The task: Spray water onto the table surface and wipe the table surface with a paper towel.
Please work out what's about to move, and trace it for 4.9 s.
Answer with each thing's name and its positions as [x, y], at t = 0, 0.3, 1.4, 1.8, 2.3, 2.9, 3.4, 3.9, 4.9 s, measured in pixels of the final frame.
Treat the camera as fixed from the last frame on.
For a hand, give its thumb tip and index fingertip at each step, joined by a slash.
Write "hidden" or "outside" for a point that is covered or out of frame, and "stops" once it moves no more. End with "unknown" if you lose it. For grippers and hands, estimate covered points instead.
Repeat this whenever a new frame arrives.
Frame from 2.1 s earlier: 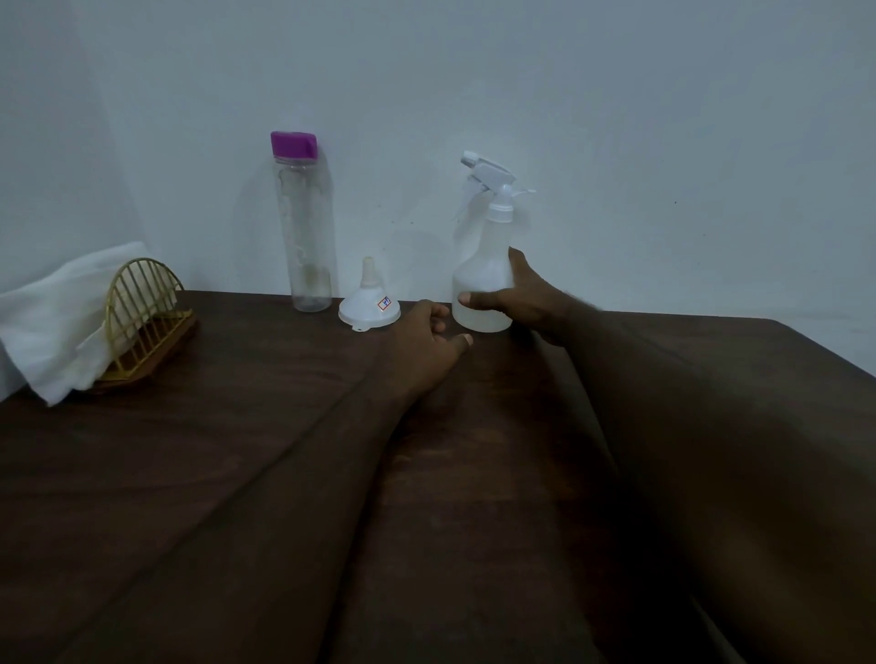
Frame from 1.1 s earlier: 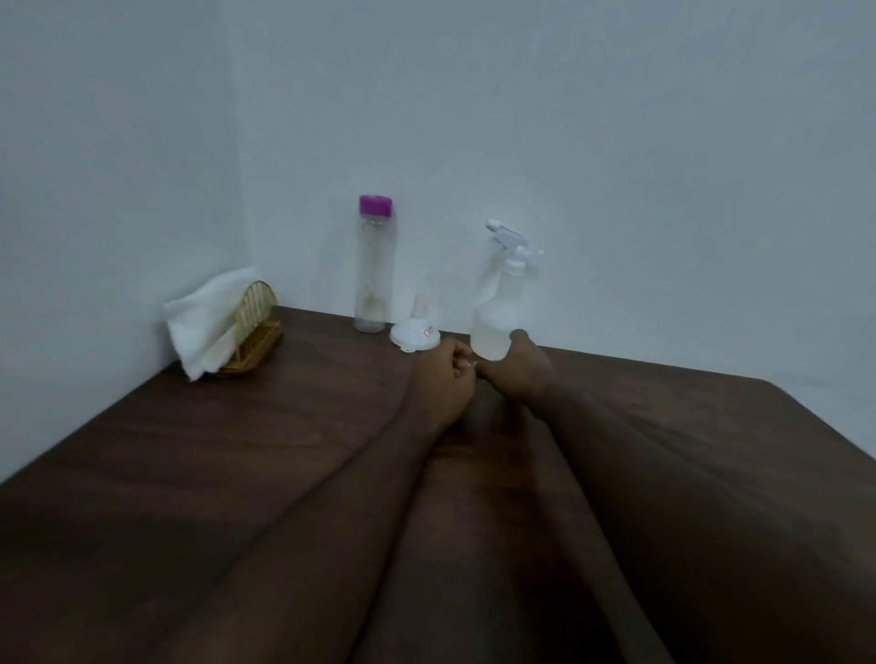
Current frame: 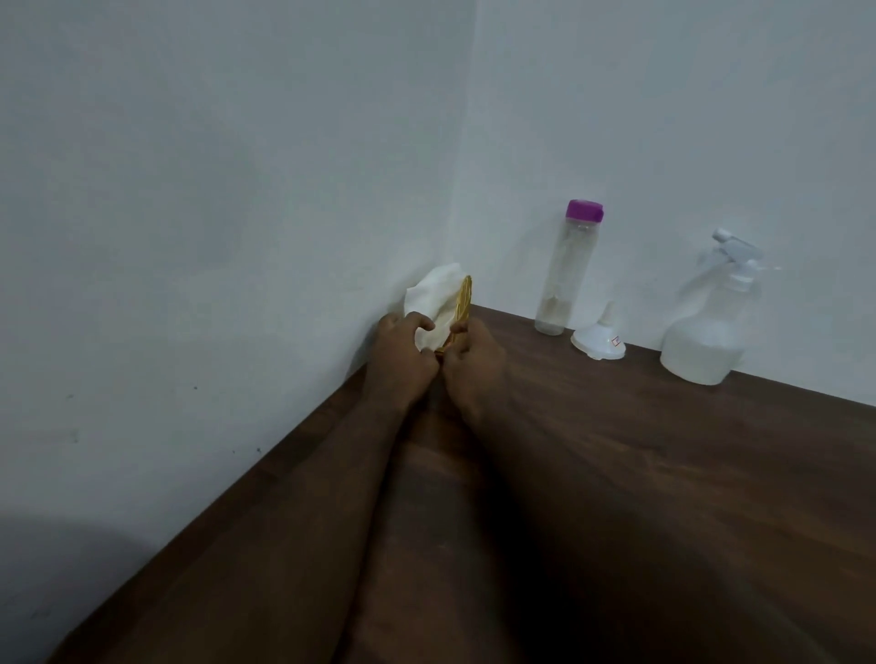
white paper towel: hidden hidden [447, 308] [446, 306] [442, 302] [443, 296] [471, 270] [519, 355] outside
left hand: [426, 347]/[429, 333] [426, 338]/[421, 318] [440, 345]/[421, 326] [411, 333]/[412, 352] [429, 315]/[419, 324] [414, 309]/[407, 321] [416, 311]/[410, 325] [444, 319]/[422, 336] outside
right hand: [458, 342]/[450, 329] [426, 339]/[432, 316] [463, 339]/[456, 312] [459, 336]/[456, 317] [445, 333]/[436, 322] [457, 241]/[467, 267] [505, 191]/[507, 224] [542, 275]/[555, 278] outside

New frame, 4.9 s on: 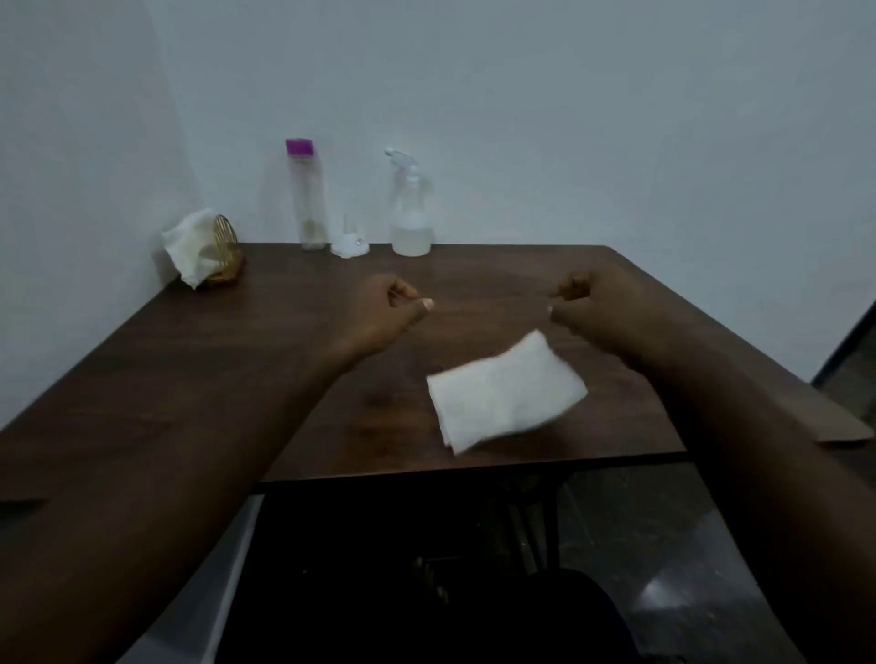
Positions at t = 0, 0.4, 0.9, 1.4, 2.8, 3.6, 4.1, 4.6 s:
white paper towel: [505, 393] [511, 414] [601, 416] [611, 397] [446, 363] [497, 324] [487, 312] [442, 289]
left hand: [430, 301]/[415, 298] [423, 336]/[413, 330] [424, 332]/[414, 335] [422, 329]/[416, 337] [365, 282]/[379, 311] [367, 253]/[377, 290] [357, 242]/[384, 271] [380, 284]/[395, 279]
right hand: [554, 309]/[549, 305] [432, 446]/[452, 393] [508, 423]/[540, 380] [545, 405]/[549, 372] [378, 389]/[391, 353] [439, 333]/[452, 315] [433, 319]/[445, 303] [397, 299]/[401, 286]

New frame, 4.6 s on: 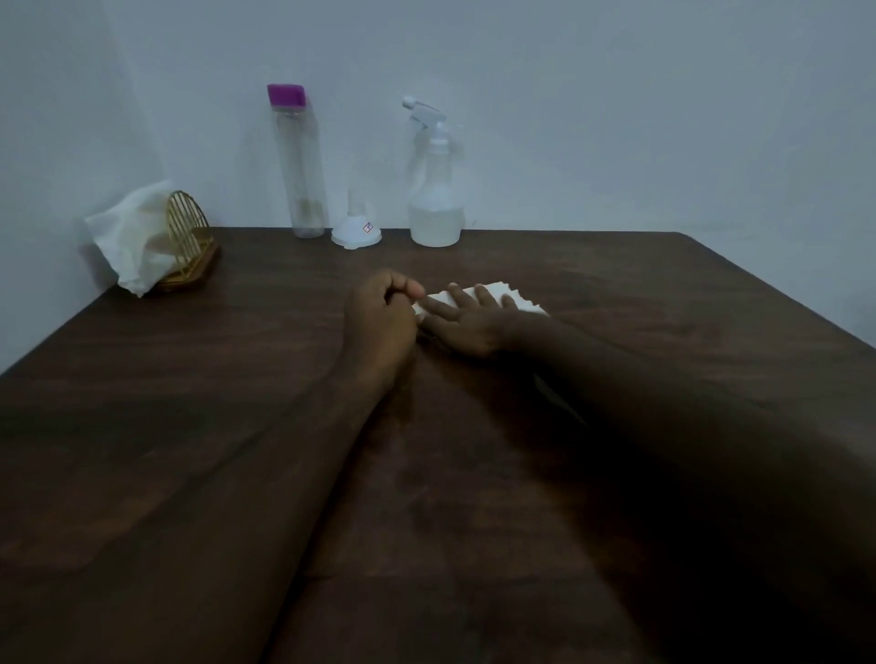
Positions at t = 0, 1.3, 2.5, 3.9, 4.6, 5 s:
white paper towel: [480, 303] [688, 391] outside [542, 332] [533, 263] [465, 271]
left hand: [396, 300]/[419, 293] [471, 316]/[459, 339] [493, 332]/[492, 344] [471, 312]/[475, 321] [432, 283]/[441, 295] [435, 278]/[444, 291]
right hand: [419, 319]/[423, 296] [594, 398]/[602, 355] [837, 544]/[783, 446] [472, 351]/[480, 318] [468, 260]/[489, 252] [413, 286]/[418, 269]

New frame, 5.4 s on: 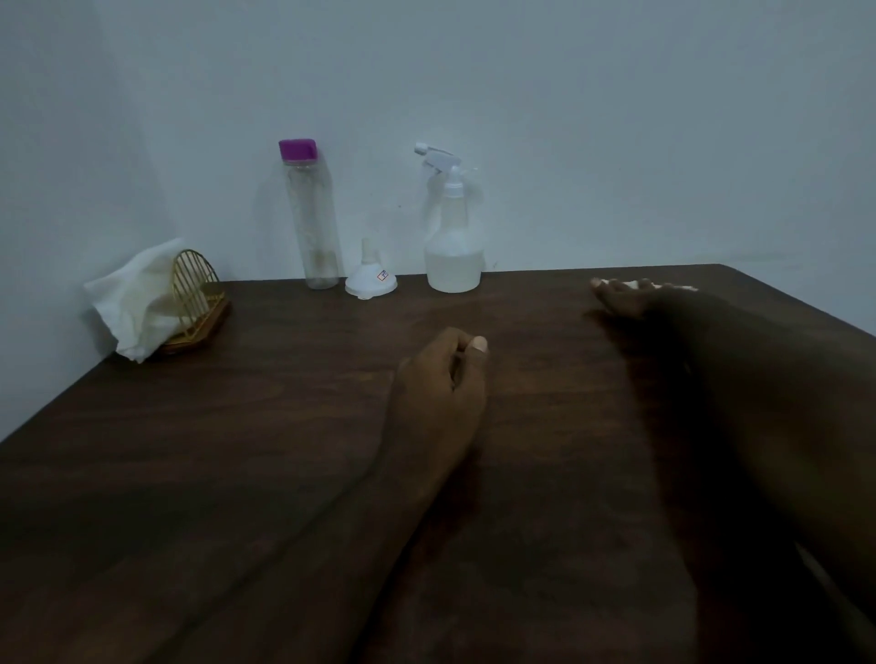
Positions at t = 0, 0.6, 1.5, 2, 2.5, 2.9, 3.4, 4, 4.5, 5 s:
white paper towel: [505, 325] [525, 346] [566, 399] [784, 488] outside outside outside [635, 599] outside outside
left hand: [479, 333]/[484, 358] [450, 326]/[469, 342] [425, 319]/[452, 339] [418, 344]/[440, 364] [436, 421]/[440, 449] [489, 467]/[477, 483] [455, 457]/[453, 470] [425, 430]/[427, 458] [445, 437]/[442, 466] unknown

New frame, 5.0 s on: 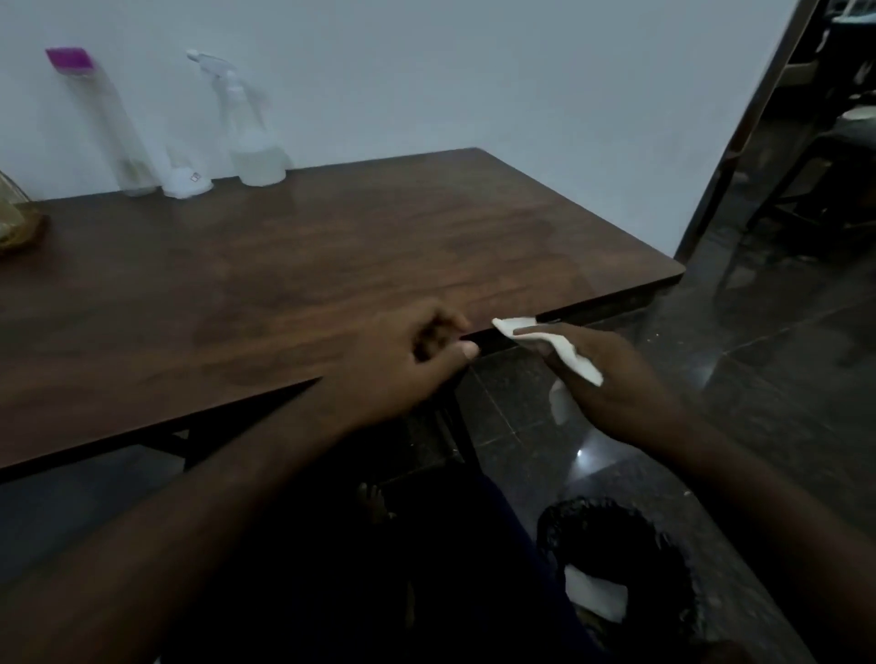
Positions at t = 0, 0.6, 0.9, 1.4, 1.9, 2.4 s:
white paper towel: [550, 352] [656, 455] [694, 482] [667, 507] [625, 587] [612, 569]
left hand: [473, 347]/[468, 329] [633, 466]/[619, 455] [686, 494]/[686, 459] [631, 487]/[625, 462] [593, 556]/[596, 545] [595, 573]/[584, 560]
right hand: [541, 348]/[513, 338] [652, 422]/[657, 414] [674, 446]/[665, 459] [694, 500]/[679, 487] [653, 591]/[656, 593] [642, 585]/[651, 577]

